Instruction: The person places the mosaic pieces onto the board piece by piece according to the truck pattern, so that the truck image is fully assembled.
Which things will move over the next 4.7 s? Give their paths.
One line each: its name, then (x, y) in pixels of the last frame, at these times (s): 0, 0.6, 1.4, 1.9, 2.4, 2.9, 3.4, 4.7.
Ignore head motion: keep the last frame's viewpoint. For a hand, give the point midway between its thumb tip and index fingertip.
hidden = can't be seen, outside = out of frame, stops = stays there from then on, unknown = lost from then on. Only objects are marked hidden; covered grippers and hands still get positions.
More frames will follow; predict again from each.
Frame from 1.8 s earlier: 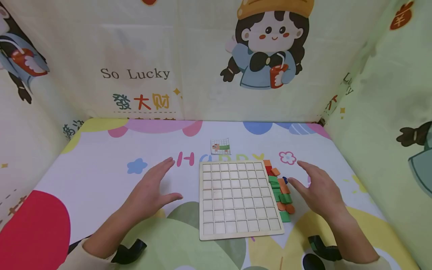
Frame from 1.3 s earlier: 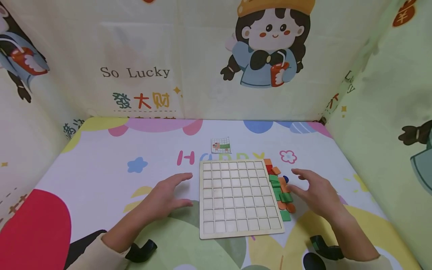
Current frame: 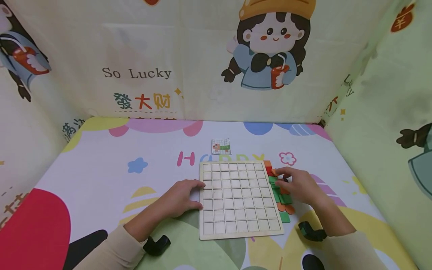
green square tile: (273, 180) (273, 181) (273, 181) (273, 182) (274, 182) (273, 188) (271, 196) (268, 201)
right hand: (276, 180) (276, 182) (276, 184) (276, 184) (275, 184) (274, 190) (272, 197) (268, 204)

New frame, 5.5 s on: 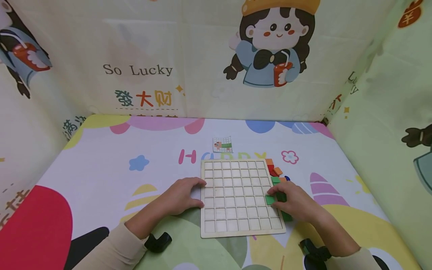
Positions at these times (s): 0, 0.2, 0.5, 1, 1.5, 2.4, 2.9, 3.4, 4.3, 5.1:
green square tile: (275, 180) (275, 180) (275, 180) (275, 180) (276, 180) (276, 181) (277, 180) (275, 180) (267, 192) (261, 199)
right hand: (270, 202) (271, 200) (277, 193) (278, 183) (278, 182) (278, 182) (279, 182) (277, 183) (268, 194) (262, 201)

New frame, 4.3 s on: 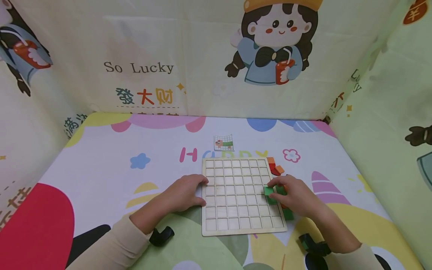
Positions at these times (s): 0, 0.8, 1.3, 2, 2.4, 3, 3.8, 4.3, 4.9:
green square tile: (268, 191) (262, 197) stops
right hand: (269, 193) (264, 200) (263, 201) (262, 201) (262, 201) (262, 202) (275, 191) (281, 187) (280, 184)

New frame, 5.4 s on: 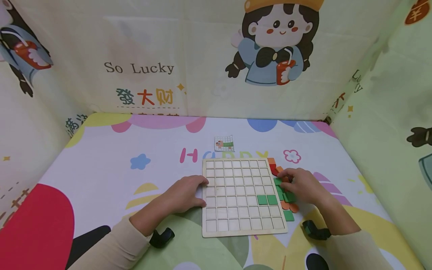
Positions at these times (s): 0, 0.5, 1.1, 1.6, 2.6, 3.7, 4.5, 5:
green square tile: (278, 182) (279, 183) (279, 184) (278, 184) (260, 194) (253, 197) stops
right hand: (280, 184) (280, 186) (281, 186) (279, 187) (261, 196) (254, 201) stops

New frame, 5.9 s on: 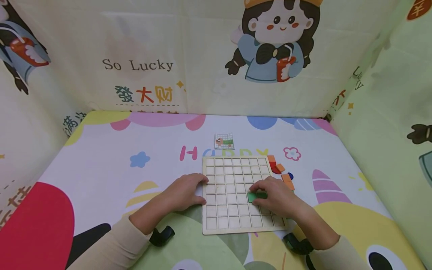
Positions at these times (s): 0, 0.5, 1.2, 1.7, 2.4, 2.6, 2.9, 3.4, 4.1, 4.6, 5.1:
green square tile: hidden hidden hidden hidden (289, 194) (290, 195) (290, 194) (291, 194) (292, 193) (286, 192) (277, 191)
right hand: (252, 200) (251, 199) (267, 189) (279, 187) (288, 192) (292, 194) (294, 195) (297, 196) (295, 197) (289, 195) (278, 195)

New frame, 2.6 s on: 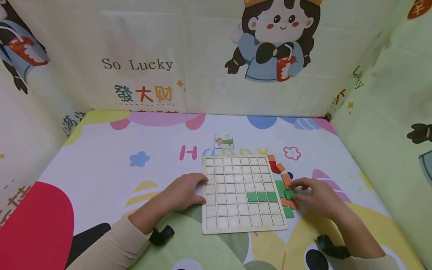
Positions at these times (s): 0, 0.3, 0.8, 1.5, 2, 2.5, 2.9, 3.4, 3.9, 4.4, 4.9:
green square tile: (290, 194) (290, 194) (291, 194) (292, 192) (286, 192) (277, 191) (268, 190) (260, 191) (252, 193) (245, 195) (244, 196)
right hand: (292, 194) (294, 194) (297, 195) (295, 196) (289, 195) (278, 195) (270, 192) (263, 194) (255, 196) (247, 199) (246, 199)

